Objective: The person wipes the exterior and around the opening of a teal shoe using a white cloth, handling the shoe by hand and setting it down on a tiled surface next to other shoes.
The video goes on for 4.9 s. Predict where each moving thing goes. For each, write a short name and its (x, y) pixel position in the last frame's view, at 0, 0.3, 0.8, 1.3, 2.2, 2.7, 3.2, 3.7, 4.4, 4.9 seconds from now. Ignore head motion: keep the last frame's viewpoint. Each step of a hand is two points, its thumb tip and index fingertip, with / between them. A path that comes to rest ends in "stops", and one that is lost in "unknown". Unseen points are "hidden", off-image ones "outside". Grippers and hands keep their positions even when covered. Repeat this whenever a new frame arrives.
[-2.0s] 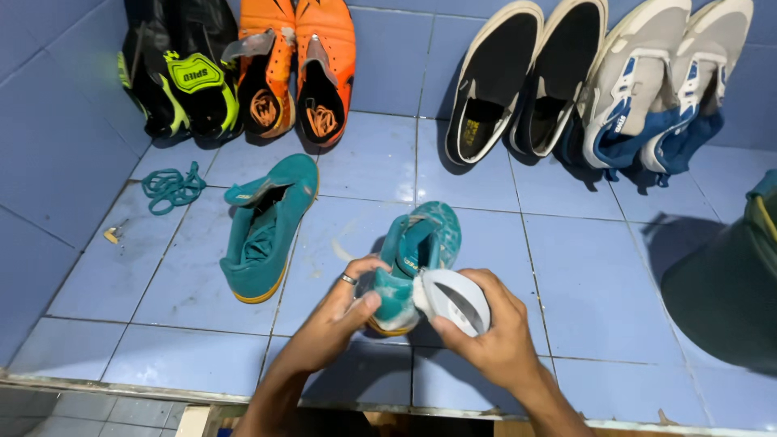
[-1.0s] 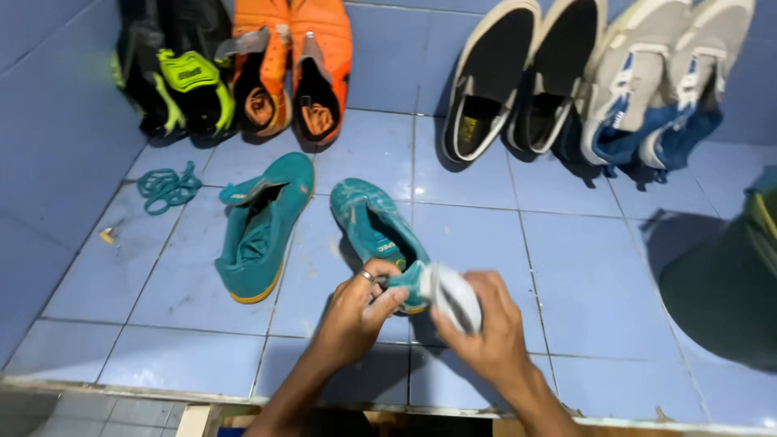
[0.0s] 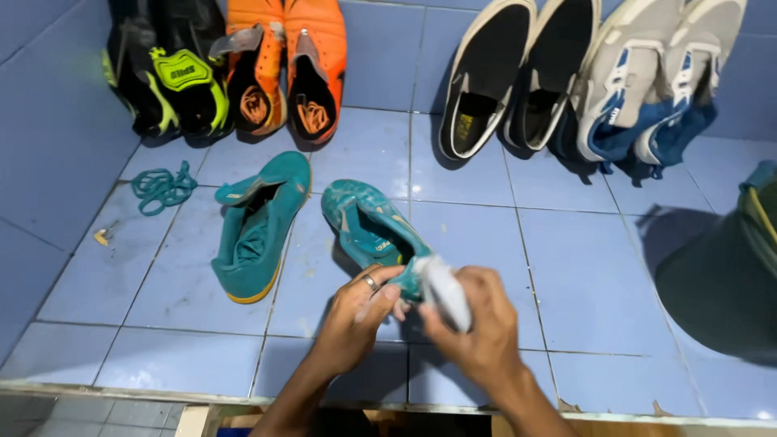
teal shoe: (374, 239) (376, 241) (377, 245) (382, 253) (370, 258) (384, 261) (384, 253) (386, 254) (387, 258) (387, 261)
white scrub brush: (443, 293) (439, 299) (454, 315) (429, 321) (410, 310) (426, 275) (419, 308) (414, 281) (426, 295) (425, 254)
left hand: (396, 294)/(410, 281) (389, 294)/(409, 319) (385, 299)/(407, 282) (391, 337)/(387, 321) (383, 344)/(381, 330) (391, 346)/(390, 324) (391, 343)/(391, 322) (394, 342)/(388, 323) (392, 342)/(382, 332) (395, 342)/(380, 337)
right hand: (427, 314)/(453, 282) (424, 320)/(452, 291) (441, 338)/(462, 308) (414, 349)/(415, 307) (402, 339)/(395, 293) (419, 307)/(424, 256) (416, 343)/(405, 295) (412, 311)/(407, 266) (418, 325)/(411, 288) (419, 277)/(421, 238)

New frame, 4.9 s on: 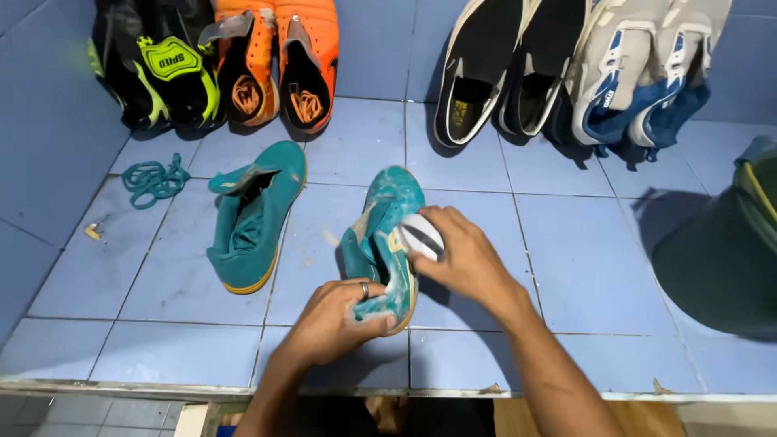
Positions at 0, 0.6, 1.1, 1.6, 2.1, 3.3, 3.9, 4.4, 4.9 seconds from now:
teal shoe: (382, 246) (384, 247) (386, 244) (387, 246) (388, 248) (392, 245) (390, 248) (396, 252) (404, 255)
white scrub brush: (421, 238) (426, 237) (426, 252) (421, 247) (426, 230) (425, 231) (422, 218) (428, 256) (443, 218)
left hand: (393, 327)/(378, 323) (393, 326)/(389, 305) (393, 325)/(390, 306) (395, 325)/(391, 309) (399, 326)/(394, 303) (400, 326)/(394, 303) (396, 328)/(395, 308) (397, 339)/(395, 326) (397, 340)/(397, 320)
right hand: (416, 261)/(417, 222) (419, 259)/(421, 221) (418, 285)/(406, 252) (416, 279)/(409, 244) (420, 256)/(420, 219) (419, 259)/(420, 222) (414, 245)/(419, 206) (420, 285)/(409, 253) (439, 242)/(440, 207)

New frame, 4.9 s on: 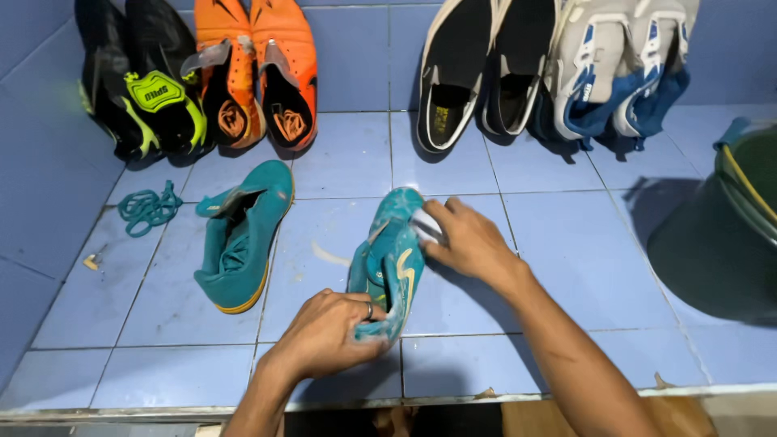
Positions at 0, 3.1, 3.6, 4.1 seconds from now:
white scrub brush: (427, 226) hidden hidden (738, 158)
left hand: (384, 350)/(386, 330) (376, 266)/(371, 255) (403, 249)/(393, 257) (393, 221)/(409, 239)

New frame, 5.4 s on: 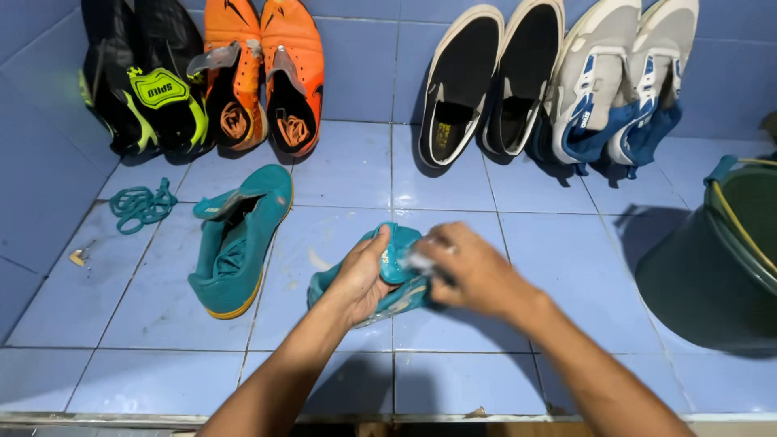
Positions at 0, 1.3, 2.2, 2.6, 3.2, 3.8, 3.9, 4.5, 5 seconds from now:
white scrub brush: (422, 259) (412, 260) (409, 252) (397, 242) (397, 256) (424, 217) (421, 222) (412, 237) (411, 245)
left hand: (387, 234)/(405, 246) (385, 234)/(401, 246) (382, 230)/(401, 240) (372, 226)/(404, 237) (358, 217)/(403, 227) (414, 266)/(405, 229) (414, 263)/(407, 227) (412, 263)/(411, 233) (409, 268)/(410, 230)
right hand: (434, 288)/(418, 255) (424, 284)/(412, 249) (412, 287)/(400, 239) (399, 276)/(394, 225) (395, 286)/(387, 239) (416, 241)/(420, 196) (418, 251)/(416, 204) (405, 267)/(405, 227) (404, 275)/(399, 232)

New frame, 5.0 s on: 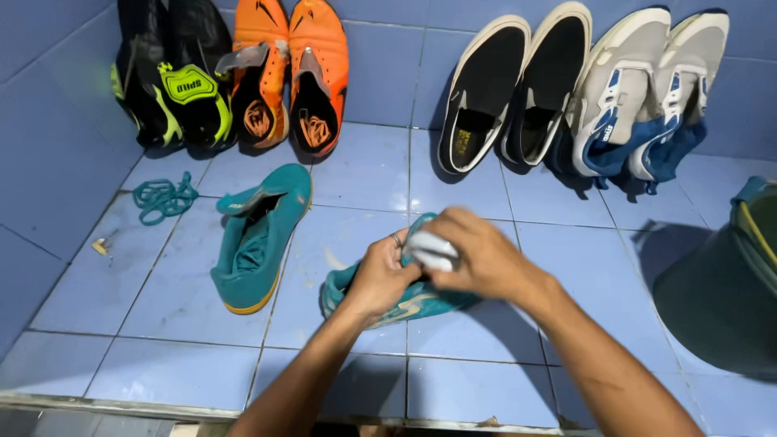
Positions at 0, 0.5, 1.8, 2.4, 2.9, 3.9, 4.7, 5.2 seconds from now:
teal shoe: (407, 288) (406, 289) (406, 292) (405, 291) (405, 292) (402, 291) (392, 299) (394, 301)
white scrub brush: (432, 250) (433, 251) (433, 243) (429, 260) (433, 250) (430, 247) (419, 267) (422, 259)
left hand: (427, 273)/(429, 235) (421, 280)/(425, 236) (426, 279)/(427, 229) (421, 282)/(427, 231) (423, 280)/(427, 229) (415, 285)/(418, 234) (414, 294)/(413, 244) (411, 293)/(415, 241)
right hand: (424, 280)/(421, 237) (426, 282)/(423, 240) (434, 273)/(432, 238) (428, 295)/(419, 254) (432, 283)/(426, 241) (424, 277)/(424, 236) (414, 295)/(409, 252) (418, 287)/(415, 248)

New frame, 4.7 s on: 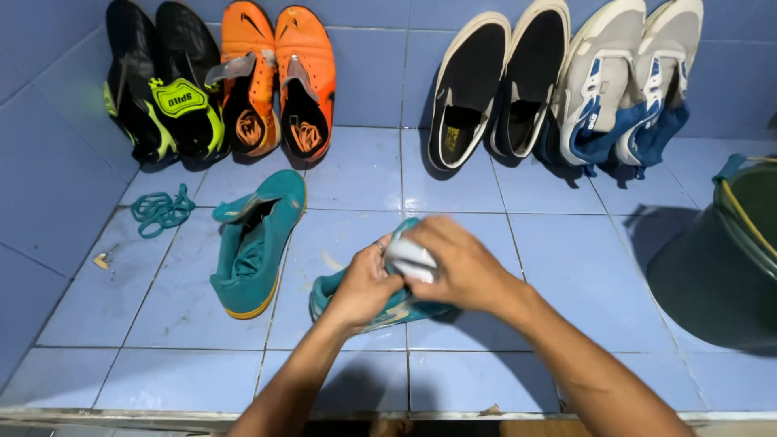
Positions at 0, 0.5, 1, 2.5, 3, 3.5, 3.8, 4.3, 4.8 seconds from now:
white scrub brush: (412, 260) (415, 252) (415, 240) (420, 223) (412, 236) (416, 235) (419, 238) (420, 244) (417, 246)
right hand: (409, 288)/(401, 246) (412, 280)/(407, 242) (408, 269)/(406, 229) (414, 252)/(416, 208) (401, 266)/(408, 221) (407, 269)/(408, 221) (410, 272)/(414, 223) (410, 269)/(417, 228) (409, 274)/(415, 231)

